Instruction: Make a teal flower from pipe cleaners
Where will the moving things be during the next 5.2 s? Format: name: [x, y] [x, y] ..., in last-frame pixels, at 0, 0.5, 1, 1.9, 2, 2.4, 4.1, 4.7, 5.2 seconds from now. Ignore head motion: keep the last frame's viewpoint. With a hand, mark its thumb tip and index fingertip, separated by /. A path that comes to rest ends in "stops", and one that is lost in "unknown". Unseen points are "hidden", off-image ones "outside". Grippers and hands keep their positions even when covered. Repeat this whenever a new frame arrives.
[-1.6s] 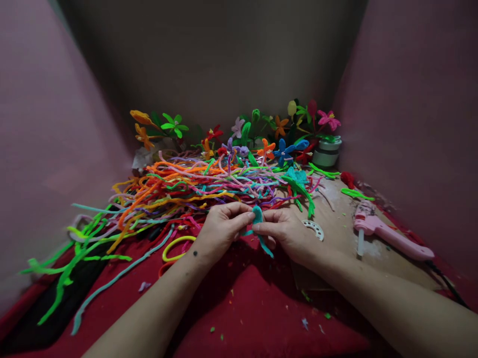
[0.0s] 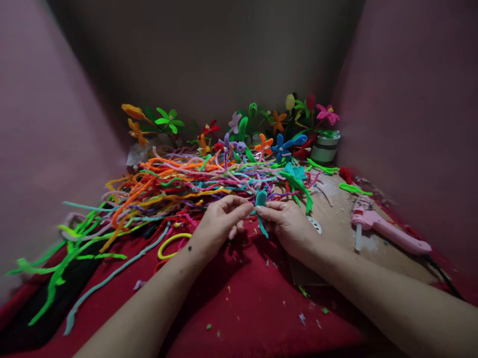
teal pipe cleaner petal: [260, 205] [258, 206] [255, 210] [263, 211] [262, 211] [271, 202] [250, 190] [251, 192] [241, 186]
left hand: [253, 204]/[251, 208] [260, 217]/[255, 221] [260, 217]/[253, 228] [259, 237]/[250, 248] [259, 239]/[248, 250] [258, 220]/[248, 234] [251, 208]/[246, 216] [248, 208]/[244, 214] [241, 203]/[240, 209]
right hand: [256, 209]/[264, 219] [259, 204]/[265, 215] [257, 205]/[263, 220] [253, 217]/[266, 226] [252, 218]/[266, 229] [259, 204]/[270, 218] unknown

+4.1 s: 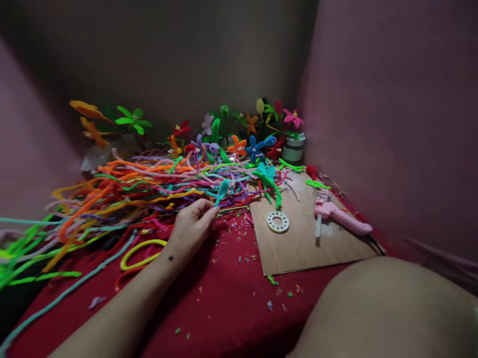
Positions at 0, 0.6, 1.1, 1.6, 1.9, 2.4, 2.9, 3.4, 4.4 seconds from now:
teal pipe cleaner petal: [222, 191] [223, 193] [214, 188] [229, 196] [232, 195] [236, 198] [236, 197] [236, 199] [230, 200]
left hand: [223, 209]/[219, 216] [221, 208]/[217, 215] [213, 204]/[213, 211] [222, 214]/[223, 220] [224, 213]/[225, 220] [226, 215]/[228, 221] [226, 212]/[225, 221] [225, 211]/[224, 219] [222, 214]/[222, 220]

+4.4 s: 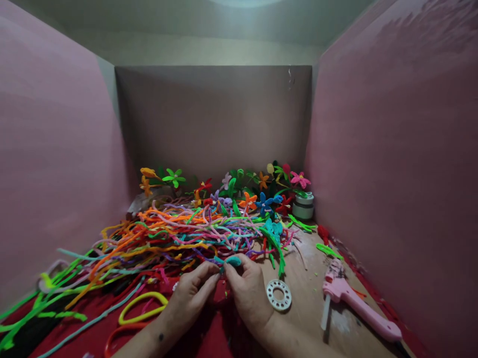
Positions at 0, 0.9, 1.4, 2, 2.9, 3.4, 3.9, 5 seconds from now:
teal pipe cleaner petal: [230, 262] [231, 262] [224, 271] stops
right hand: [227, 265]/[224, 272] [222, 265]/[226, 272] [215, 276]/[219, 285] [220, 272]/[222, 285] [224, 266]/[229, 285] [227, 264]/[227, 271] [226, 269]/[227, 271] [225, 275]/[227, 276]

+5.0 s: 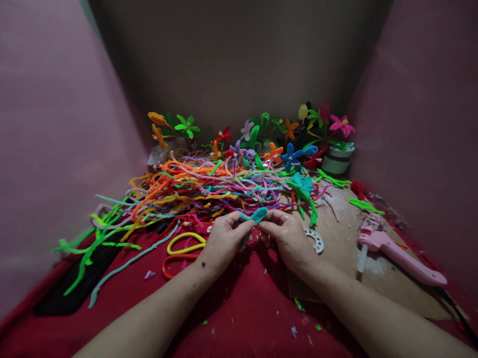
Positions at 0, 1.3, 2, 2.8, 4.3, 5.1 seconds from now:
scissors with yellow and red handles: [191, 254] [198, 255] [241, 267] [241, 264] [241, 265] [239, 261]
left hand: [256, 221]/[252, 231] [190, 252]/[190, 255] [224, 276]/[238, 249] [225, 267]/[236, 248] [221, 274]/[235, 253] [221, 271]/[235, 248]
right hand: [259, 221]/[260, 222] [269, 217]/[268, 223] [271, 216]/[273, 223] [269, 218]/[271, 226] stops

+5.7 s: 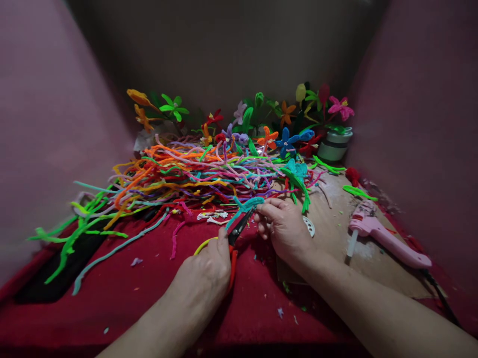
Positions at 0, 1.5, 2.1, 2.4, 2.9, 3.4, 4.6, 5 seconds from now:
teal pipe cleaner petal: [249, 204] [248, 208] [249, 208] [254, 203] [253, 201] [253, 203] [248, 212] [246, 214]
scissors with yellow and red handles: [227, 248] [162, 232] [154, 233] stops
left hand: [212, 256]/[225, 237] [175, 215]/[181, 217] [252, 219]/[244, 228] [256, 212]/[254, 220] [256, 209]/[253, 218] [253, 212]/[250, 222] [252, 209]/[252, 207] [252, 207]/[252, 209]
right hand: [257, 208]/[260, 212] [256, 211]/[260, 216] [252, 204]/[251, 214] [257, 199]/[260, 211] [253, 200]/[255, 208] [250, 205]/[259, 216] [244, 216]/[250, 226] [242, 221]/[251, 232]

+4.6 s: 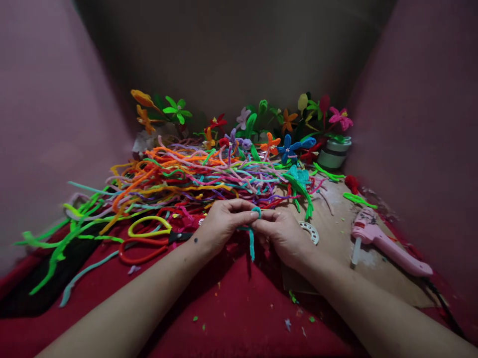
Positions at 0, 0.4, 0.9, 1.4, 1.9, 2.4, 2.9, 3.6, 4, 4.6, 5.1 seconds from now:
teal pipe cleaner petal: [255, 218] [253, 220] [253, 220] [249, 218] [267, 200] [270, 203] [274, 200] [274, 203] [268, 203] [264, 207] [265, 205]
left hand: [259, 215]/[258, 213] [259, 213]/[258, 215] [258, 209]/[255, 218] [251, 204]/[248, 209] [244, 191]/[251, 206] [266, 226]/[260, 225] [261, 224]/[259, 234] [261, 227]/[253, 239] [267, 225]/[254, 234] [260, 211]/[254, 216] [258, 211]/[258, 213]
right hand: [250, 222]/[256, 232] [249, 227]/[257, 239] [250, 227]/[260, 238] [249, 222]/[252, 230] [262, 206]/[265, 210] [263, 206]/[269, 215] [265, 203]/[272, 210] [264, 205]/[267, 210] [261, 208]/[262, 212] [257, 213]/[263, 220] [261, 208]/[261, 208]

